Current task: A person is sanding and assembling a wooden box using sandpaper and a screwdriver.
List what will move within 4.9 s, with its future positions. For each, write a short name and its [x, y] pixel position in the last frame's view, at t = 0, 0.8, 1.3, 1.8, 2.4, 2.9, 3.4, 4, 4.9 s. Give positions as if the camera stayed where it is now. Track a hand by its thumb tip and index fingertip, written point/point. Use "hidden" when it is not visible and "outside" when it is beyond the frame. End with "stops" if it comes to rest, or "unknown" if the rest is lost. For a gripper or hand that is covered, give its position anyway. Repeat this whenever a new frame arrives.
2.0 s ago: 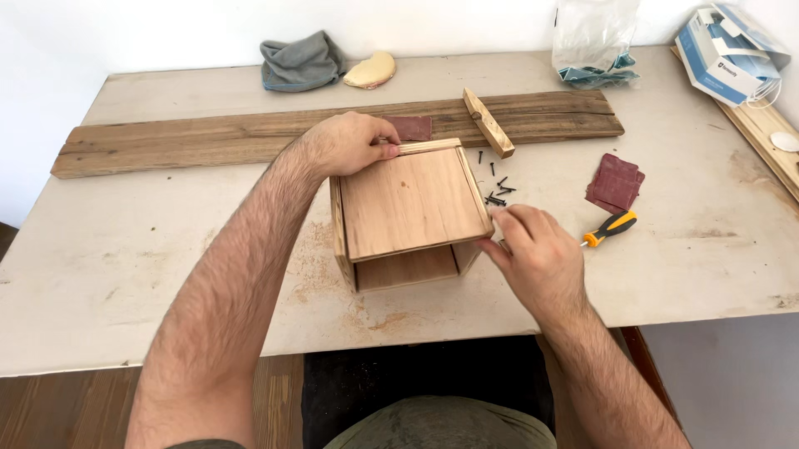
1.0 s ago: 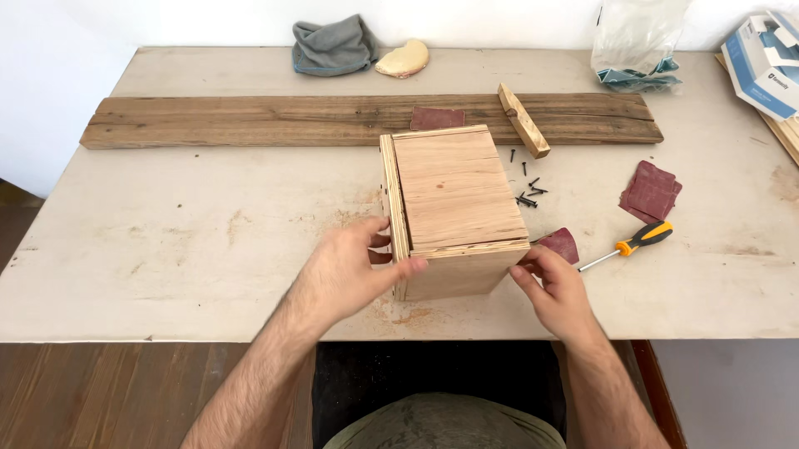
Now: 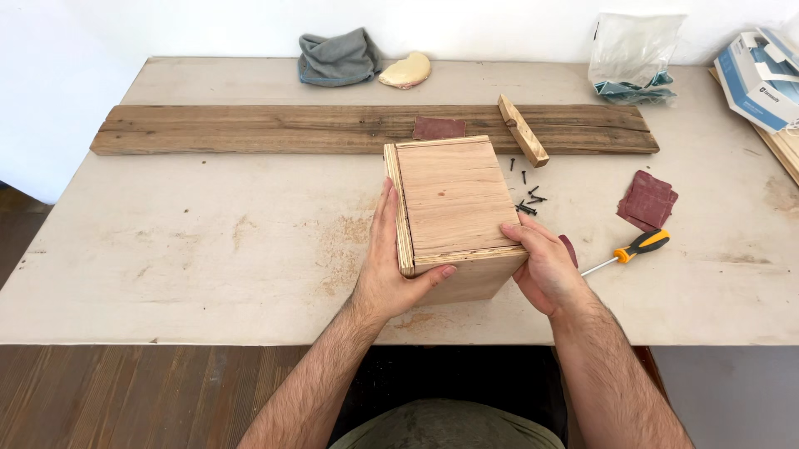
black screw: hidden hidden hidden hidden hidden [539, 210] [550, 207] [557, 232] [550, 231]
left hand: [455, 269]/[396, 184] [496, 292]/[454, 212] [530, 253]/[535, 192] [530, 251]/[533, 205] stops
right hand: [501, 226]/[496, 204] [528, 190]/[522, 190] [565, 199]/[520, 216] [555, 208]/[519, 222] [559, 222]/[533, 215] [541, 220]/[544, 207] [553, 215]/[557, 213] [563, 237]/[562, 236] [552, 238]/[555, 231]

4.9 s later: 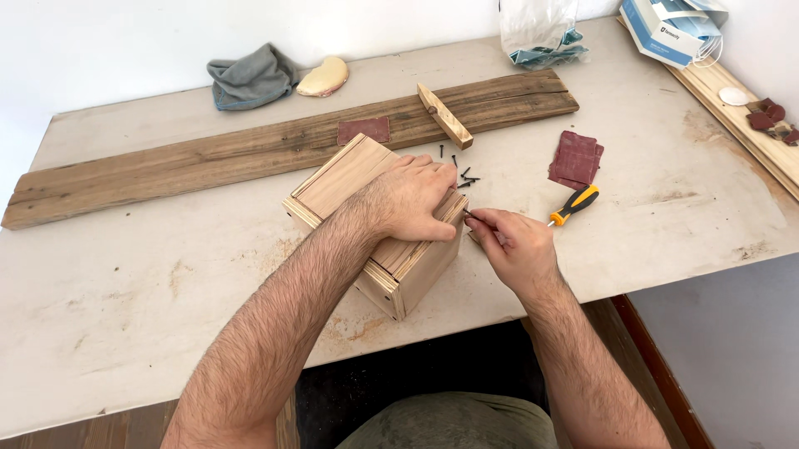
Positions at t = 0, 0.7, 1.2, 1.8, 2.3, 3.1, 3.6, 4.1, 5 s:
yellow and black screwdriver: [558, 218] [558, 218] [558, 218] [558, 218] [558, 218] [558, 218] [558, 218] [559, 222] [569, 256]
right hand: [472, 220]/[472, 212] [475, 215]/[476, 215] [475, 218]/[474, 213] [478, 216]/[475, 215] [481, 217]/[480, 213] [479, 216]/[480, 214] [480, 216]/[482, 203] [592, 210]/[577, 205] [605, 278]/[615, 262]

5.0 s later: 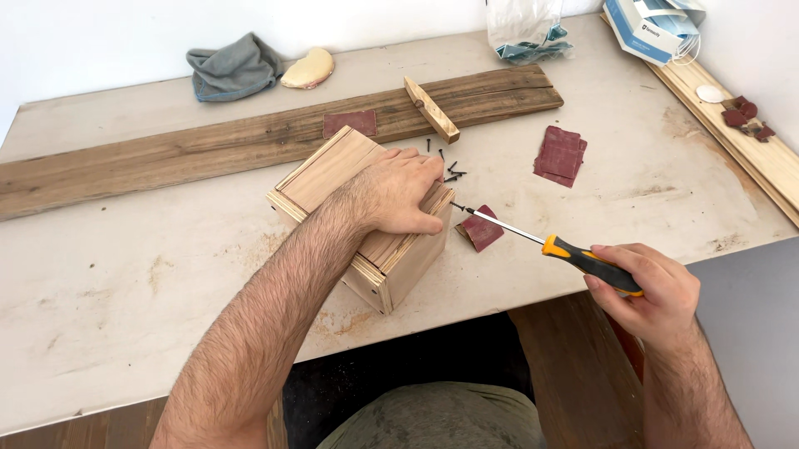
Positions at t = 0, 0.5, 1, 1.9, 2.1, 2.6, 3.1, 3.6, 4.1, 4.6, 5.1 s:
yellow and black screwdriver: [556, 247] [552, 246] [550, 247] [541, 256] [539, 256] [535, 261] [539, 259] stops
right hand: [591, 268]/[600, 253] [592, 272]/[601, 253] [586, 282]/[606, 252] [584, 290]/[591, 271] [570, 301]/[583, 287] [563, 299]/[581, 285] [563, 293]/[581, 278] [562, 274]/[578, 309] [557, 260]/[571, 270] [547, 261]/[576, 273] [538, 263]/[575, 280]

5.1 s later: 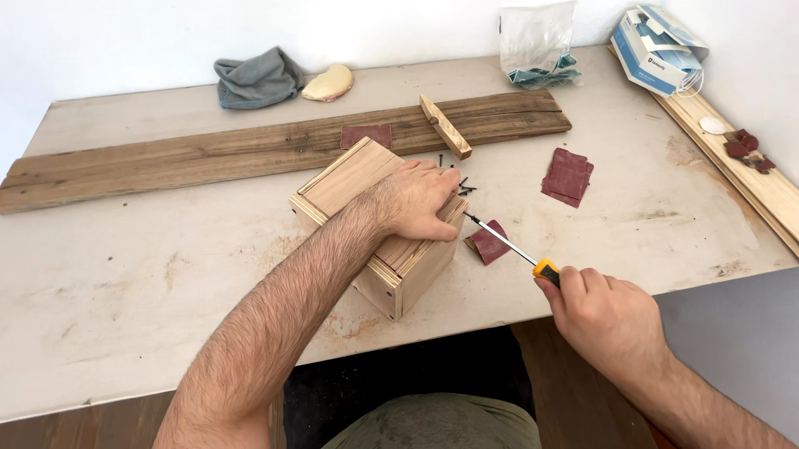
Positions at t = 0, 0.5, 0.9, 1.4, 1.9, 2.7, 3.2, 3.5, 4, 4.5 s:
right hand: [544, 279]/[580, 297] [548, 273]/[574, 280] [543, 277]/[567, 299] [541, 263]/[569, 294] [536, 274]/[570, 289] [539, 266]/[549, 300] [541, 269]/[560, 295] [537, 280]/[570, 286] [533, 283]/[564, 290] [534, 285]/[566, 295]

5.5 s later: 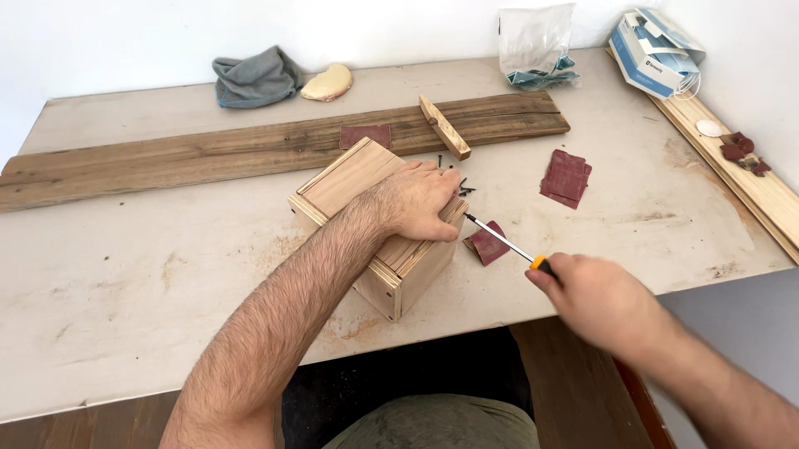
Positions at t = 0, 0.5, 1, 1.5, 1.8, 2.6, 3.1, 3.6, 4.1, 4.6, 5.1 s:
yellow and black screwdriver: [539, 264] [540, 262] [538, 264] [534, 268] [538, 258] [535, 264] [535, 264] [534, 259] [533, 258] [537, 257] [543, 248]
right hand: [535, 267]/[565, 280] [544, 267]/[569, 275] [541, 272]/[567, 282] [531, 276]/[563, 290] [535, 257]/[555, 294] [533, 281]/[565, 283] [537, 273]/[541, 283] [532, 269]/[541, 291] [535, 269]/[532, 282] [546, 272]/[551, 243] [548, 259]/[556, 230]

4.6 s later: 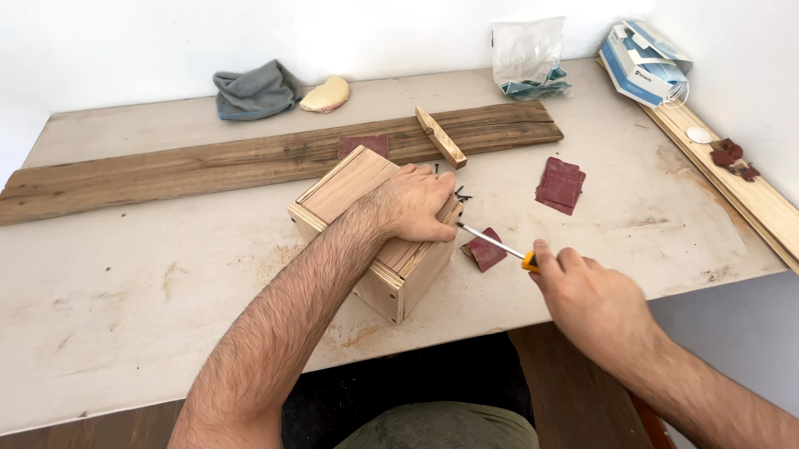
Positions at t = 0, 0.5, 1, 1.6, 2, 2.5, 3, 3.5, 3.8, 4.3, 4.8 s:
plywood box: [377, 232] [376, 233] [376, 233] [376, 233] [375, 234] [350, 244] [326, 258] [340, 256] [341, 258] [338, 254] [328, 243]
yellow and black screwdriver: [532, 262] [537, 254] [536, 251] [529, 260] [528, 260] [556, 286] [536, 282] [553, 244] [548, 247] stops
black screw: [461, 215] [461, 215] [461, 215] [460, 215] [459, 216] [430, 228] hidden hidden hidden hidden hidden
left hand: [452, 237]/[441, 203] [453, 236]/[440, 200] [452, 237]/[441, 200] [452, 239]/[441, 204] [451, 239]/[441, 204] [420, 258]/[416, 220] [389, 298]/[368, 276] [438, 284]/[397, 268] [447, 298]/[399, 275] [428, 302]/[378, 273] [385, 304]/[345, 286]
right hand: [541, 277]/[545, 249] [543, 264]/[550, 235] [560, 255]/[545, 234] [533, 276]/[551, 269] [527, 261]/[531, 282] [555, 292]/[563, 309] [532, 290]/[542, 303] [550, 254]/[567, 251] [545, 255]/[562, 253] [548, 252]/[560, 240] [544, 251]/[560, 243]

